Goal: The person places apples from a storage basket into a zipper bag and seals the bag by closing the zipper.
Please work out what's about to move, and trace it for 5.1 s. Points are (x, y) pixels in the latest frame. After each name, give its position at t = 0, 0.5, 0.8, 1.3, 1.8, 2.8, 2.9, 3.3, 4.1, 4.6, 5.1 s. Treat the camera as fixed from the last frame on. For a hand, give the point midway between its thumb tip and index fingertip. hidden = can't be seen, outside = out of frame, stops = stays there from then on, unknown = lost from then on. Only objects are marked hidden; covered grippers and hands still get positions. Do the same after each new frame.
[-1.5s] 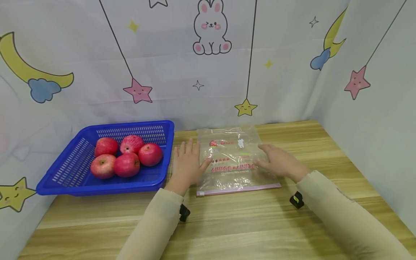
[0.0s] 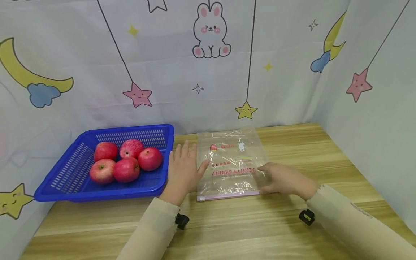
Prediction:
right hand: (255, 179) (259, 189) (260, 194) (261, 195) (260, 194) (258, 187) (258, 186) (257, 180) (252, 169) (255, 168) (256, 166)

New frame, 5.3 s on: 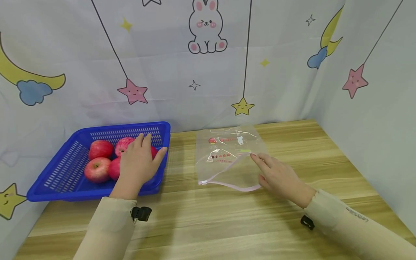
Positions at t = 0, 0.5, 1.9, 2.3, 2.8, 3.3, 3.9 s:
left hand: (155, 142) (150, 143) (142, 138) (141, 137) (142, 136) (142, 134) (146, 136)

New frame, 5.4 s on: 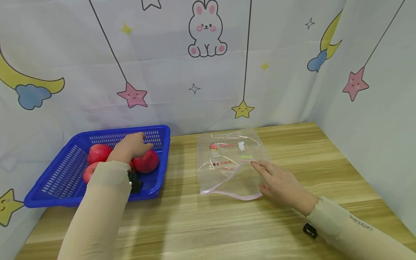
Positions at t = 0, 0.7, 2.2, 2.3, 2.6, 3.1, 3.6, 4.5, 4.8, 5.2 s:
left hand: (147, 141) (150, 148) (151, 157) stops

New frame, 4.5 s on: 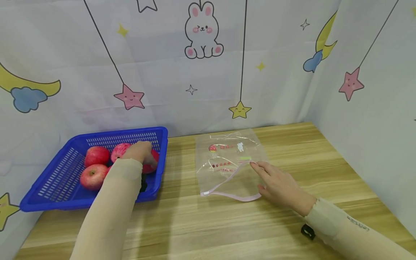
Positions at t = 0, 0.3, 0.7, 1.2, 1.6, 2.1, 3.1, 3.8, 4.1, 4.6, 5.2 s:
red apple: (149, 161) (149, 160) (148, 159) (147, 159) (147, 158) (147, 155) (147, 153) (147, 150) stops
left hand: (150, 162) (150, 162) (150, 162) (149, 159) (148, 159) (149, 156) (149, 152) (148, 147) (148, 146) (148, 144) (148, 142)

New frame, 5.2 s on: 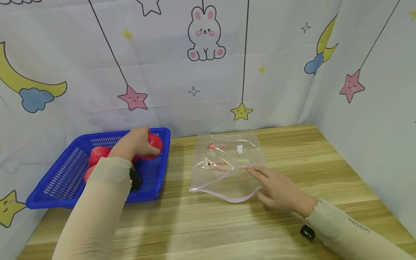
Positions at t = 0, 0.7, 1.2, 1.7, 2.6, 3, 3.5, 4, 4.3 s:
red apple: (151, 147) (150, 147) (151, 147) (151, 146) (153, 144) (157, 144) (160, 145) (162, 146) (163, 146)
left hand: (151, 142) (151, 142) (151, 143) (152, 142) (154, 139) (157, 140) (160, 140) stops

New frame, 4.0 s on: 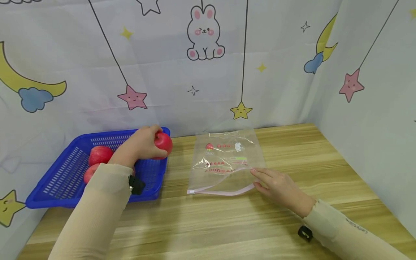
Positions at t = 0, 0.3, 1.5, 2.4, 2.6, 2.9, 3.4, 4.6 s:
red apple: (161, 145) (163, 145) (172, 150) (179, 154) (180, 155) (182, 156) (186, 159) (195, 166)
left hand: (162, 141) (162, 141) (170, 146) (178, 151) (178, 152) (181, 154) (186, 157) (194, 163)

